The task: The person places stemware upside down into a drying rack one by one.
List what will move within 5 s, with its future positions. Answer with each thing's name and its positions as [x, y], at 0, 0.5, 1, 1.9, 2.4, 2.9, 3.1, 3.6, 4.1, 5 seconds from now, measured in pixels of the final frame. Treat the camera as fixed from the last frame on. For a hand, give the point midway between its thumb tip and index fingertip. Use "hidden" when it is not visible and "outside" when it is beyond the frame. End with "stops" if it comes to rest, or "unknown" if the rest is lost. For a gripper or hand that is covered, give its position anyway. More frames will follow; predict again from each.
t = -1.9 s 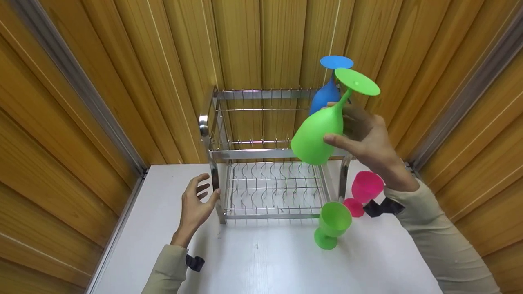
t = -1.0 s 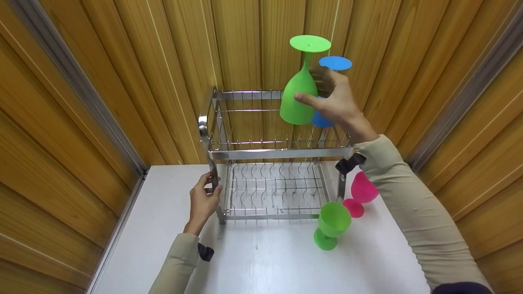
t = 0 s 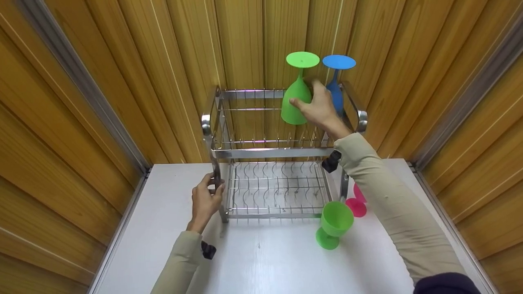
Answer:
right hand: [301, 92] [302, 94] [305, 95] [345, 114] [366, 148] [374, 184] [371, 197] [358, 219] [343, 228] [340, 227]

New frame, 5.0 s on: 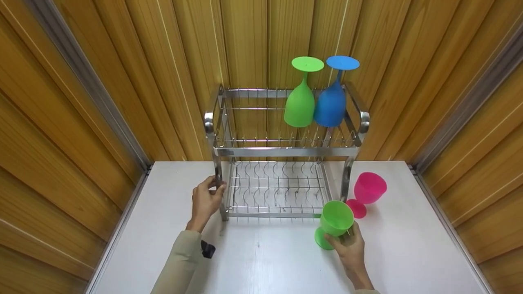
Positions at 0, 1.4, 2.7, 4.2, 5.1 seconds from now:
green plastic wine glass: [334, 224] [339, 214] [324, 208] [312, 207] [304, 201]
left hand: [229, 185] [228, 188] [285, 206] [299, 208] [287, 203]
right hand: [339, 227] [344, 219] [326, 212] [311, 214] [316, 215]

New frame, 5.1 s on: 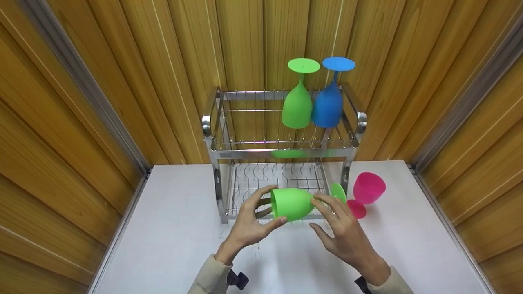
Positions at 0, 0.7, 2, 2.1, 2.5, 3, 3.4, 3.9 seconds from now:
green plastic wine glass: [302, 203] [290, 199] [317, 209] [317, 209] [314, 207] [313, 201] [310, 193] [309, 182]
left hand: [286, 205] [271, 203] [297, 213] [297, 213] [291, 212] [264, 208] [238, 198] [219, 190]
right hand: [315, 216] [317, 224] [323, 208] [323, 208] [322, 206] [320, 200] [316, 194] [317, 184]

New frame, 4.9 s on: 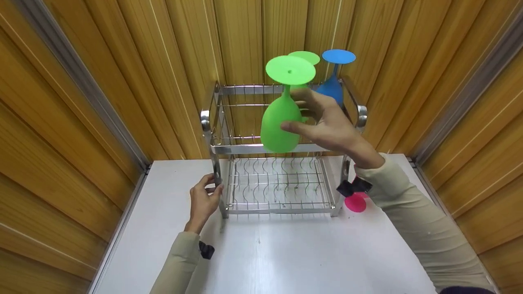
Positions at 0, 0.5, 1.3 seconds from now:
green plastic wine glass: [283, 114] [264, 92] [261, 89]
right hand: [286, 114] [267, 91] [264, 86]

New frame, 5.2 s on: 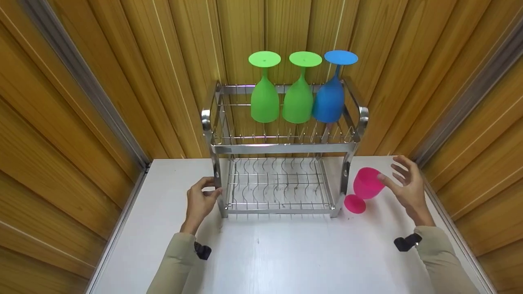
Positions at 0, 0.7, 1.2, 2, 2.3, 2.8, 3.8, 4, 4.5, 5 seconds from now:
pink plastic wine glass: [365, 188] [366, 188] [366, 188] [371, 187] [372, 187] [378, 188] [361, 195] [354, 195] [337, 200] [321, 201]
left hand: [224, 188] [224, 187] [224, 188] [224, 188] [224, 188] [222, 187] [237, 186] [245, 188] [262, 191] [279, 195]
right hand: [393, 171] [376, 190] [369, 192] [372, 190] [374, 190] [380, 192] [371, 198] [363, 199] [344, 202] [326, 205]

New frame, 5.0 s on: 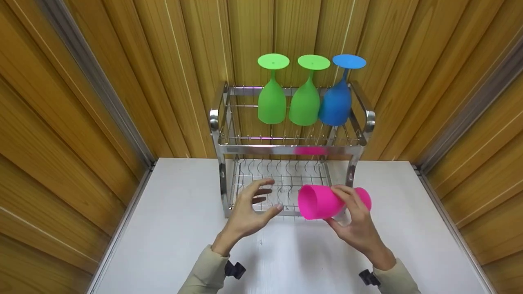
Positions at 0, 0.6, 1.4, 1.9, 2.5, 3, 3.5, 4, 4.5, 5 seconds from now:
pink plastic wine glass: [328, 202] [316, 202] [312, 201] [305, 192] [315, 199] [317, 198] [315, 194] [311, 176] [301, 137] [264, 102]
left hand: [283, 196] [299, 203] [297, 203] [288, 196] [295, 202] [297, 204] [281, 200] [244, 190] [229, 183] [232, 184]
right hand: [330, 208] [316, 210] [314, 210] [317, 215] [326, 201] [327, 198] [323, 193] [319, 175] [308, 135] [267, 99]

